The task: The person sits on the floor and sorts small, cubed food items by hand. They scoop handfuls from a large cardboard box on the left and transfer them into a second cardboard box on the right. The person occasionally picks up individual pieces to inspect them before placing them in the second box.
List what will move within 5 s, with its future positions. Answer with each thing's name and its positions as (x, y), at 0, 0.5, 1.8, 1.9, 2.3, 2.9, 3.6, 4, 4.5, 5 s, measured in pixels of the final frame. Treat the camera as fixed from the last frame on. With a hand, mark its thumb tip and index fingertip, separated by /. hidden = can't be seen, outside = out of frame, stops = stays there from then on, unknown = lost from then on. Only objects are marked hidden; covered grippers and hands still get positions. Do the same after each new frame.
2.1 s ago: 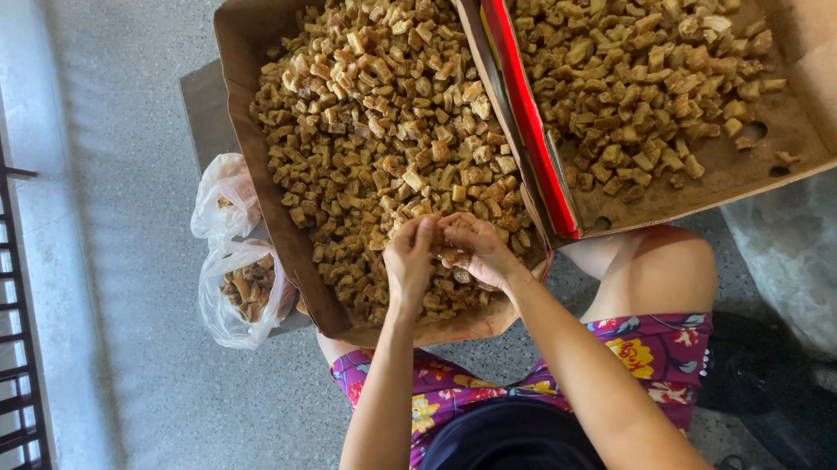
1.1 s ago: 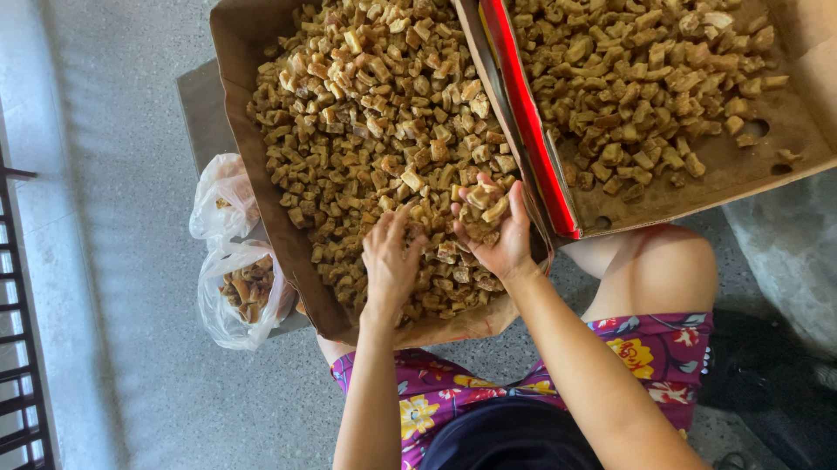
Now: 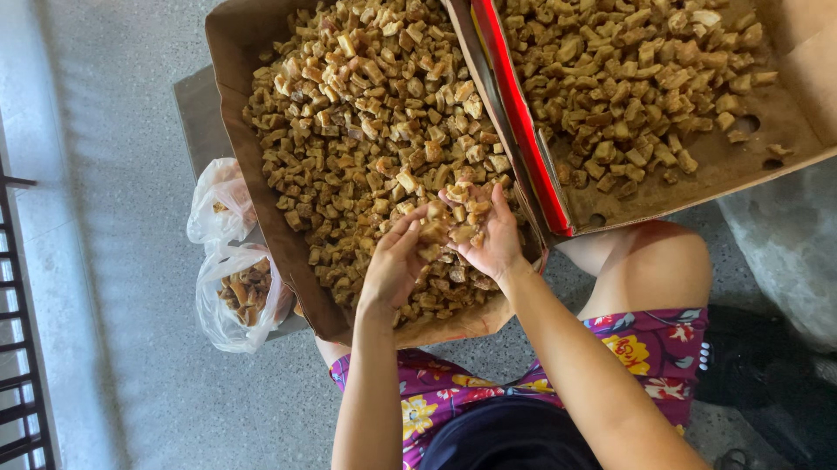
left hand: (415, 223)/(430, 206) (424, 214)/(426, 199) (392, 219)/(404, 209) (408, 219)/(418, 207) (440, 216)/(435, 196) (400, 219)/(397, 193) (408, 217)/(386, 192) (406, 229)/(386, 211) stops
right hand: (500, 185)/(458, 181) (493, 187)/(458, 183) (479, 192)/(459, 189) (474, 196)/(453, 193) (487, 190)/(447, 195) (484, 189)/(451, 188) (480, 191)/(453, 190) (489, 187)/(463, 183) stops

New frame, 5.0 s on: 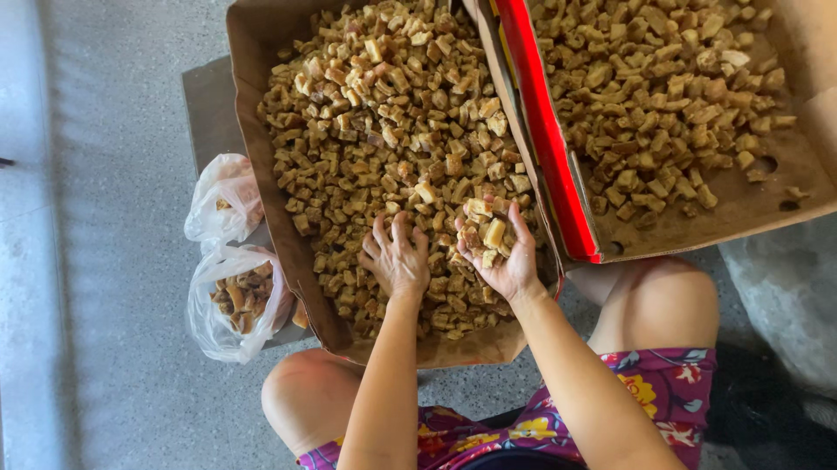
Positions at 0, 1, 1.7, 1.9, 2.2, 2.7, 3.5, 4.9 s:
handful of golden food cubes: (487, 232) (486, 226) (462, 197) (459, 192) (465, 188) (463, 196) (465, 191) hidden
left hand: (416, 232)/(399, 216) (408, 219)/(415, 202) (428, 215)/(422, 192) (426, 211)/(424, 193) (408, 200)/(413, 189) (440, 208)/(439, 204) (428, 206)/(432, 192) (406, 193)/(424, 183)
right hand: (516, 204)/(487, 199) (517, 200)/(476, 195) (478, 156)/(445, 169) (482, 153)/(451, 161) (483, 145)/(458, 157) (471, 161)/(452, 175) (489, 150)/(456, 162) outside/(741, 4)

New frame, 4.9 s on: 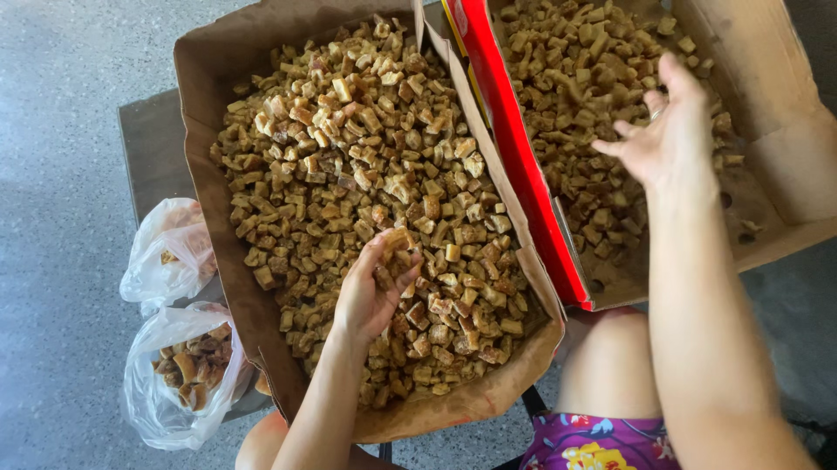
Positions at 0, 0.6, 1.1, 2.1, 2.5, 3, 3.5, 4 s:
handful of golden food cubes: (395, 256) (425, 258) (433, 240) (425, 265) (429, 262) (425, 269) (444, 255) (473, 222)
left hand: (375, 240)/(393, 229) (399, 251)/(416, 227) (427, 269)/(423, 254) (402, 255)/(409, 244) (395, 251)/(401, 244) (403, 258)/(411, 251) (430, 274)/(425, 256) (490, 350)/(495, 293)
right hand: (666, 53)/(678, 70) (442, 221)/(417, 233) (457, 216)/(428, 221) (431, 253)/(420, 250) (441, 246)/(423, 241) (436, 246)/(419, 253) (457, 225)/(427, 231) (495, 202)/(484, 196)

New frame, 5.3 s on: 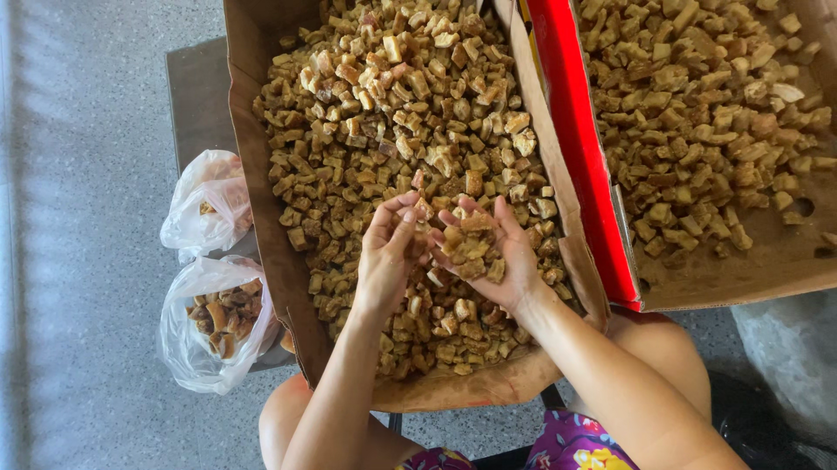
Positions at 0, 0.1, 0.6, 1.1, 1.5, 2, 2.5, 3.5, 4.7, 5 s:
left hand: (407, 213)/(415, 198) (408, 214)/(420, 203) (425, 226)/(419, 208) (400, 218)/(411, 193) (412, 247)/(414, 191) (417, 253)/(411, 193) (435, 242)/(448, 224) (193, 271)/(185, 263) (440, 263)/(426, 211) (441, 266)/(440, 213)
right hand: (504, 198)/(460, 200) (509, 195)/(468, 198) (503, 199)/(470, 208) (481, 214)/(455, 206) (507, 211)/(461, 200) (502, 208)/(464, 198) (499, 212)/(462, 207) (505, 201)/(478, 209) (489, 221)/(486, 211) (480, 225)/(470, 221)

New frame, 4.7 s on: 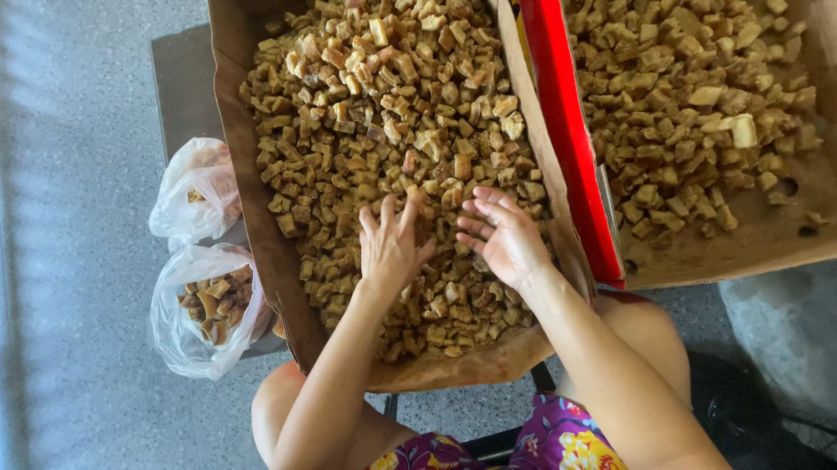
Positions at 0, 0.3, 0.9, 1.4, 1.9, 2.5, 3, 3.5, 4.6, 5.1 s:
handful of golden food cubes: hidden (440, 223) (471, 237) (469, 235) (507, 206) (464, 233) (483, 225) (487, 222) (448, 232) (450, 231)
left hand: (432, 247)/(417, 194) (432, 249)/(430, 196) (431, 223)/(428, 188) (417, 225)/(420, 210) (433, 269)/(421, 233) (418, 206)/(445, 184) (381, 200)/(382, 186) (422, 220)/(412, 195) (426, 217)/(436, 210) (427, 225)/(426, 203)
right hand: (479, 203)/(477, 193) (471, 207)/(461, 203) (490, 194)/(454, 198) (501, 191)/(453, 200) (550, 168)/(510, 176) (495, 191)/(453, 199) (507, 186)/(479, 200) (511, 187)/(481, 196) (465, 209)/(449, 214) (454, 235)/(443, 219)

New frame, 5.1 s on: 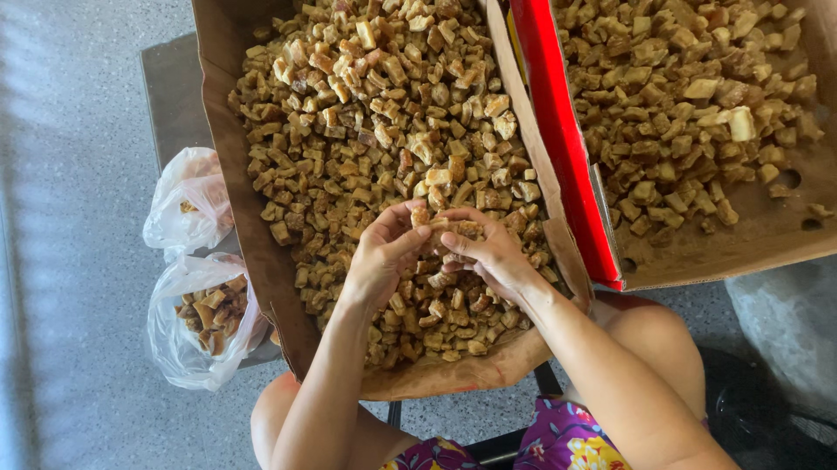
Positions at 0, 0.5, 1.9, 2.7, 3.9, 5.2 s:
small brown food piece: hidden hidden (433, 217) (449, 225) (447, 225) hidden
left hand: (424, 229)/(422, 207) (423, 228)/(430, 203) (419, 215)/(428, 203) (442, 232)/(441, 214) (441, 237)/(447, 243) (328, 216)/(309, 194)
right hand: (451, 240)/(440, 222) (473, 210)/(449, 222) (613, 143)/(634, 112) (463, 231)/(450, 213) (482, 211)/(471, 210) (512, 182)/(511, 184)

